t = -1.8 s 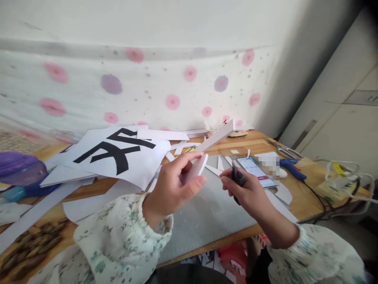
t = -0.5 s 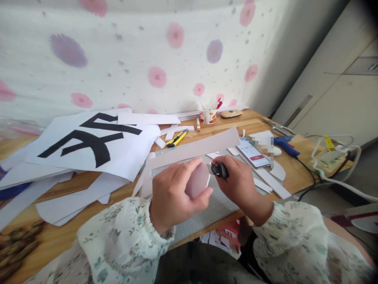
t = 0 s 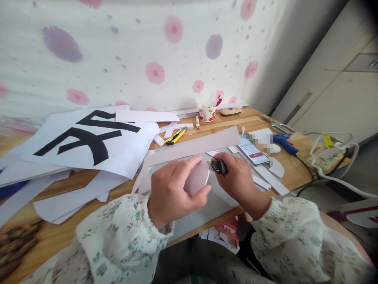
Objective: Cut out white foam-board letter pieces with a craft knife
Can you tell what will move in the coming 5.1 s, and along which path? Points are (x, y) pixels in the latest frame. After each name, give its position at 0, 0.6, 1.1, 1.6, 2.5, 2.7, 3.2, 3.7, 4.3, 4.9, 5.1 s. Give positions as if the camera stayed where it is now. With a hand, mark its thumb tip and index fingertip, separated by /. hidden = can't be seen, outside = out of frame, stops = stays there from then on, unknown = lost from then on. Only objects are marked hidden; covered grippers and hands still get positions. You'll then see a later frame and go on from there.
white foam-board letter piece: (192, 148) (181, 149) (185, 153) (184, 153) (177, 148) (177, 148) (175, 148) (159, 134) (181, 145) (173, 140) (182, 129)
black utility knife: (219, 166) (227, 167) (220, 170) (216, 172) (218, 171) (219, 166) (217, 170) (209, 171) (220, 173) (237, 176) hidden
left hand: (206, 183)/(202, 160) (200, 177)/(197, 157) (202, 183)/(201, 164) (201, 182)/(200, 162) (203, 179)/(198, 152) (203, 181)/(199, 153) (199, 177)/(197, 152) (184, 158)/(179, 136) (201, 176)/(204, 155) (194, 167)/(192, 154) (184, 159)/(190, 153)
right hand: (219, 166)/(212, 163) (213, 165)/(207, 157) (215, 171)/(207, 166) (215, 172)/(211, 168) (202, 168)/(208, 173) (204, 170)/(211, 176) (206, 170)/(216, 177) (209, 173)/(209, 172) (197, 167)/(197, 170) (201, 173)/(191, 166) (204, 174)/(196, 170)

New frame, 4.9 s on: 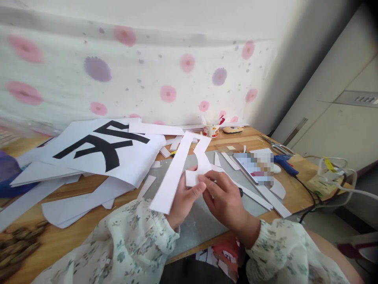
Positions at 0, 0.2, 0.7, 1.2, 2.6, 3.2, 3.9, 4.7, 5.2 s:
white foam-board letter piece: (183, 154) (192, 145) (198, 144) (202, 149) (187, 151) (195, 161) stops
black utility knife: (240, 192) hidden hidden hidden (222, 188) (227, 192) (224, 197) (219, 192) (217, 197)
left hand: (200, 180)/(199, 167) (192, 172)/(197, 167) (200, 173)/(200, 169) (200, 176)/(200, 174) (193, 173)/(193, 174) (196, 180)/(197, 175) stops
right hand: (206, 186)/(198, 179) (209, 187)/(203, 183) (211, 173)/(212, 181) (214, 174)/(212, 177) (224, 192)/(221, 189) (220, 181)/(213, 171) (217, 187)/(208, 177) (217, 190)/(208, 178) (215, 194)/(206, 183)

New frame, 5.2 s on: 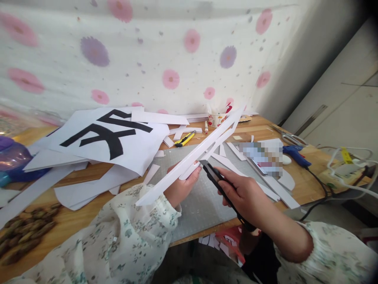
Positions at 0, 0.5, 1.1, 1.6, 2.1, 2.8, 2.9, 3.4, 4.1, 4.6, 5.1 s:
white foam-board letter piece: (198, 151) (199, 151) (199, 150) (201, 147) (199, 150) (197, 150) (196, 152) (197, 154) (195, 161) (236, 164) (225, 159)
black utility knife: (221, 186) (223, 196) (232, 189) (231, 182) (229, 190) (227, 192) (228, 190) (238, 167) (229, 180) (222, 176) (216, 171)
left hand: (198, 167)/(200, 165) (198, 167)/(200, 169) (199, 169)/(200, 166) (199, 169)/(201, 164) (199, 170)/(200, 162) (197, 168)/(199, 162) (197, 168)/(199, 162) (197, 168)/(198, 164) (195, 169)/(199, 160) (208, 189)/(214, 164) (202, 162)/(200, 167)
right hand: (220, 183)/(210, 172) (216, 185)/(205, 177) (224, 178)/(215, 166) (227, 178)/(218, 165) (224, 182)/(213, 168) (220, 182)/(208, 172) (221, 180)/(210, 170) (239, 168)/(232, 153) (228, 158)/(219, 159) unknown

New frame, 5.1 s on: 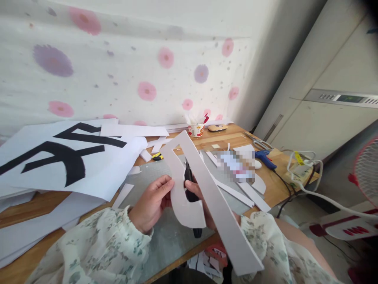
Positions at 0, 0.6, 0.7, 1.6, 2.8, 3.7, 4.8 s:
white foam-board letter piece: (200, 174) (187, 171) (186, 167) (195, 176) (197, 185) (200, 186) (201, 189)
black utility knife: (191, 188) (211, 175) (210, 173) (187, 184) (184, 205) (189, 183) (182, 212)
left hand: (177, 179)/(176, 184) (164, 175)/(164, 184) (165, 176)/(165, 184) (165, 179)/(167, 187) (169, 179)/(167, 188) (171, 180)/(170, 190) (170, 181)/(169, 191)
right hand: (186, 181)/(181, 182) (202, 174)/(198, 166) (203, 171)/(201, 163) (191, 195)/(185, 190) (191, 213)/(176, 201) (200, 194)/(192, 187) (190, 222)/(173, 206)

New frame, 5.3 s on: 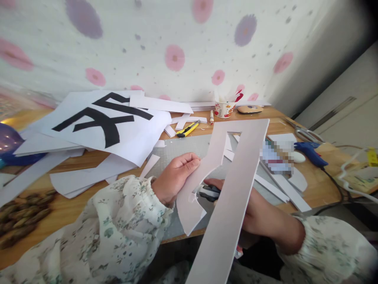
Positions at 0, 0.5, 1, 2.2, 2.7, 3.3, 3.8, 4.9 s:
white foam-board letter piece: (237, 175) (237, 169) (244, 171) (230, 173) (230, 173) (226, 173) (227, 172) (216, 172)
black utility knife: (210, 193) (216, 192) (211, 200) (208, 189) (208, 191) (208, 187) (208, 190) (202, 189)
left hand: (203, 160)/(200, 169) (200, 155)/(200, 166) (201, 157)/(200, 168) (195, 153)/(196, 164) (196, 153)/(197, 164) (195, 153)/(195, 164) stops
right hand: (221, 204)/(202, 186) (219, 202)/(211, 200) (214, 210)/(214, 207) (219, 182)/(215, 188) (214, 188)/(210, 191) (217, 183)/(213, 185) (214, 188)/(210, 189) (215, 185)/(212, 189)

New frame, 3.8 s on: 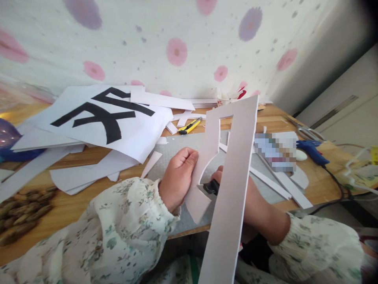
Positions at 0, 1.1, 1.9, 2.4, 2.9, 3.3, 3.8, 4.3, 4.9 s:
white foam-board letter piece: (233, 170) (221, 169) (220, 169) (224, 169) (239, 165) (239, 164) (233, 165) (234, 167) (223, 166)
black utility knife: (211, 187) (205, 187) (206, 182) (211, 177) (210, 194) (209, 193) (209, 186) (209, 188) (210, 175)
right hand: (218, 185)/(214, 186) (219, 182)/(215, 186) (222, 172)/(221, 180) (227, 174)/(221, 177) (218, 197)/(209, 196) (216, 192)/(207, 188) (221, 182)/(212, 182) (218, 184)/(211, 185) (226, 171)/(222, 175)

